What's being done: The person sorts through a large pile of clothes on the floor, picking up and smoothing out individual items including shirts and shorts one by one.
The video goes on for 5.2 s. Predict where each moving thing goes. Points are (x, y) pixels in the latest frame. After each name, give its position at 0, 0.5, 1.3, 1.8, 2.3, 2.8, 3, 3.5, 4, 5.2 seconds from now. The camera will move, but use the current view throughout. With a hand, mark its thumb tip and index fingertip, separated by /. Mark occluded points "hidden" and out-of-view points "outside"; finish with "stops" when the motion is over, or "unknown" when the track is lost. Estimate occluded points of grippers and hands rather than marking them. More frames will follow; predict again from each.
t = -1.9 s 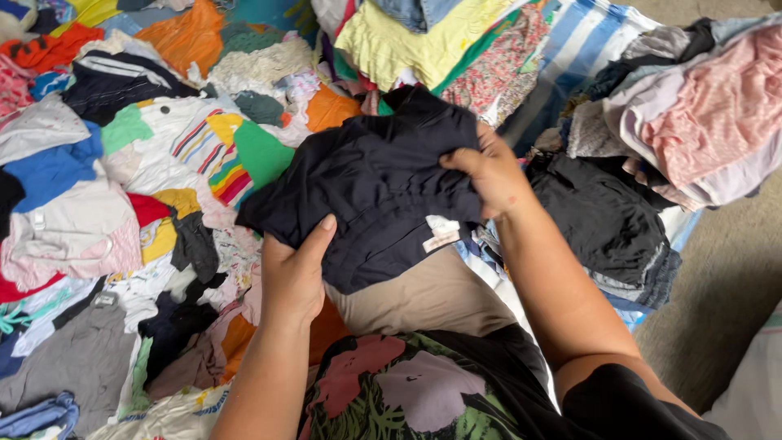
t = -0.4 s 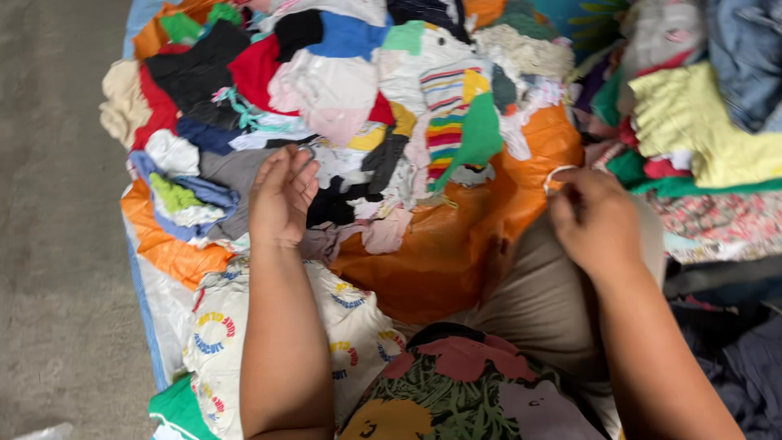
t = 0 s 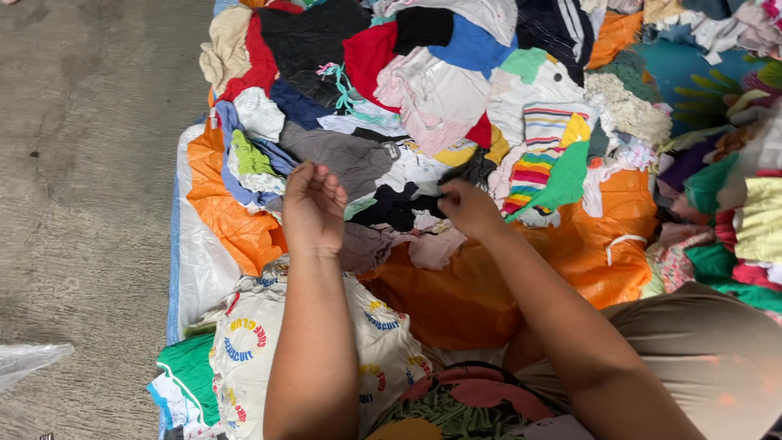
pink striped top: (434, 100) (431, 104) (519, 290) (508, 236) (486, 266) (463, 249) (431, 204) (338, 359) (335, 360) (302, 370)
green buttoned top: (560, 181) (560, 181) (560, 181) (560, 181) (560, 181) (560, 181) (560, 181) (560, 181) (560, 181) (515, 217)
left hand: (313, 172)/(310, 177) (360, 165)/(361, 169) (475, 357)/(499, 330) (504, 289)/(502, 243) (423, 215)/(434, 214) (414, 207)/(416, 226) (313, 185)/(327, 188) outside (250, 373)/(231, 359) (484, 248)/(475, 222)
right hand: (442, 210)/(442, 200) (430, 174)/(427, 186) (519, 237)/(485, 238) (491, 260)/(498, 233) (570, 241)/(555, 221) (546, 216)/(542, 212) (577, 184)/(582, 183) (477, 355)/(467, 350) (402, 288)/(405, 273) (594, 224)/(573, 205)

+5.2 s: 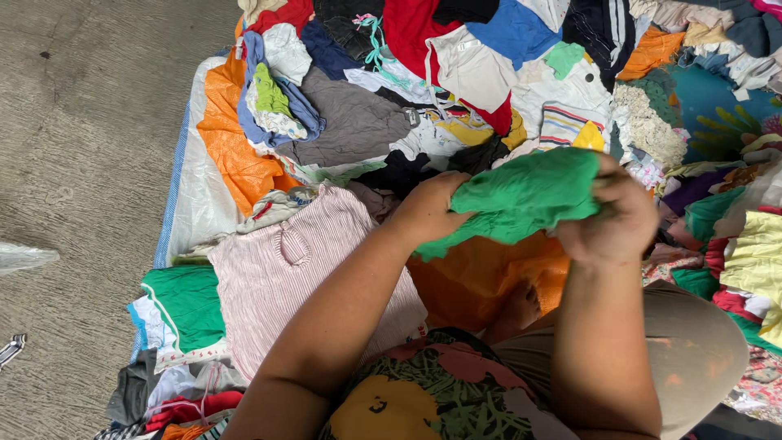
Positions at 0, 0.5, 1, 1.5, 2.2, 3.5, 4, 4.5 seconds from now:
green buttoned top: (519, 196) (487, 209) (453, 236) (483, 215) (489, 187) (510, 205) (421, 142) (320, 319)
left hand: (487, 211)/(483, 187) (486, 260)/(487, 207) (473, 221)/(478, 197) (439, 215)/(444, 205) (448, 165)/(453, 163) (402, 139)/(405, 152) (284, 147)/(245, 122) (271, 364)/(251, 352)
right hand: (600, 199)/(584, 177) (503, 212)/(512, 191) (475, 248)/(475, 229) (549, 196)/(545, 206) (550, 200)/(545, 181) (610, 192)/(619, 207) (551, 166)/(584, 155) (398, 284)/(396, 274)

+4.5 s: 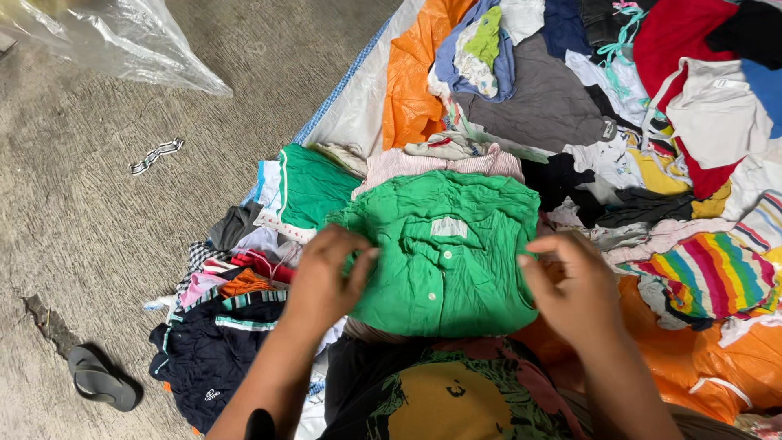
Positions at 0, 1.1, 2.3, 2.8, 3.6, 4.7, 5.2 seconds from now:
green buttoned top: (440, 257) (440, 239) (437, 252) (436, 253) (435, 254) (405, 218) (405, 218)
rainbow striped garment: (703, 274) (703, 274) (703, 274) (703, 274) (703, 274) (739, 274) (714, 251)
left hand: (380, 268)/(371, 248) (465, 264)/(429, 189) (436, 214)/(439, 213) (441, 215)/(445, 218) (448, 218)/(443, 214) (652, 276)/(664, 237) (636, 257)/(666, 195)
right hand: (522, 270)/(524, 261) (488, 217)/(493, 177) (454, 211)/(453, 210) (455, 217)/(455, 219) (463, 216)/(457, 220) (642, 255)/(675, 271) (732, 240)/(718, 215)

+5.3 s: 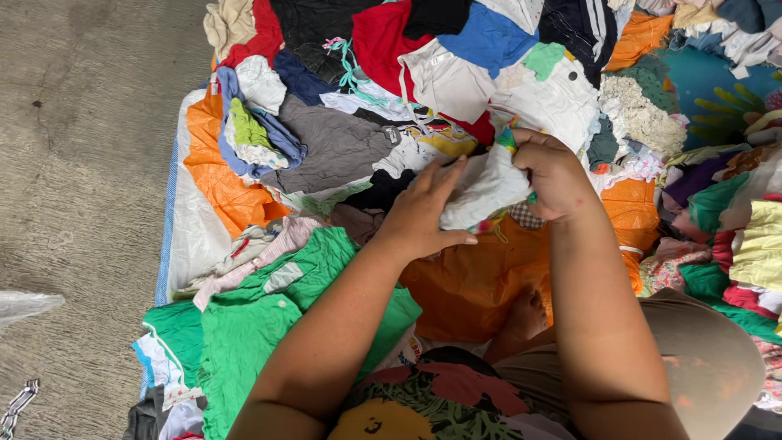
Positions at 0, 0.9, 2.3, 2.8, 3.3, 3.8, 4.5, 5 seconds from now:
rainbow striped garment: (489, 189) (540, 177) (485, 207) (481, 243) (514, 279) (495, 271) (498, 226) (507, 207)
left hand: (471, 238)/(462, 168) (398, 181)/(405, 184) (510, 233)/(511, 207) (440, 198)/(409, 169) (505, 267)/(506, 259) (474, 230)/(460, 245) (413, 204)/(401, 204) (378, 181)/(384, 183)
right hand: (523, 164)/(502, 147) (697, 172)/(701, 167) (484, 257)/(492, 239) (510, 242)/(513, 232) (526, 242)/(509, 246) (549, 247)/(532, 247) (607, 204)/(599, 211) (645, 186)/(646, 191)

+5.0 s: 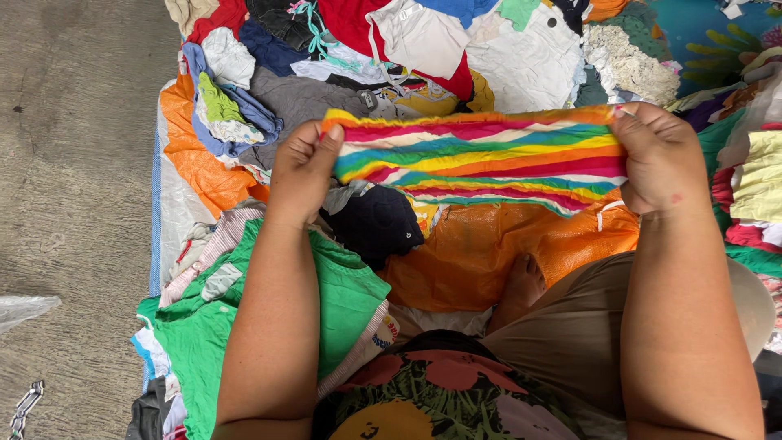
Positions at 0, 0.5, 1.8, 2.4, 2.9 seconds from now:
rainbow striped garment: (479, 156) (466, 165) hidden (395, 182) (76, 225)
striped garment with yellow and navy panels: (384, 222) (384, 222) (384, 222) (387, 194) (384, 212)
left hand: (340, 137)/(347, 139) (354, 139)/(364, 143) (363, 219)/(351, 204) (430, 254)/(417, 227) (432, 263)/(415, 230)
right hand: (619, 119)/(620, 123) (593, 159)/(583, 105) (395, 164)/(398, 162) (383, 144)/(380, 138) (291, 169)/(282, 157)

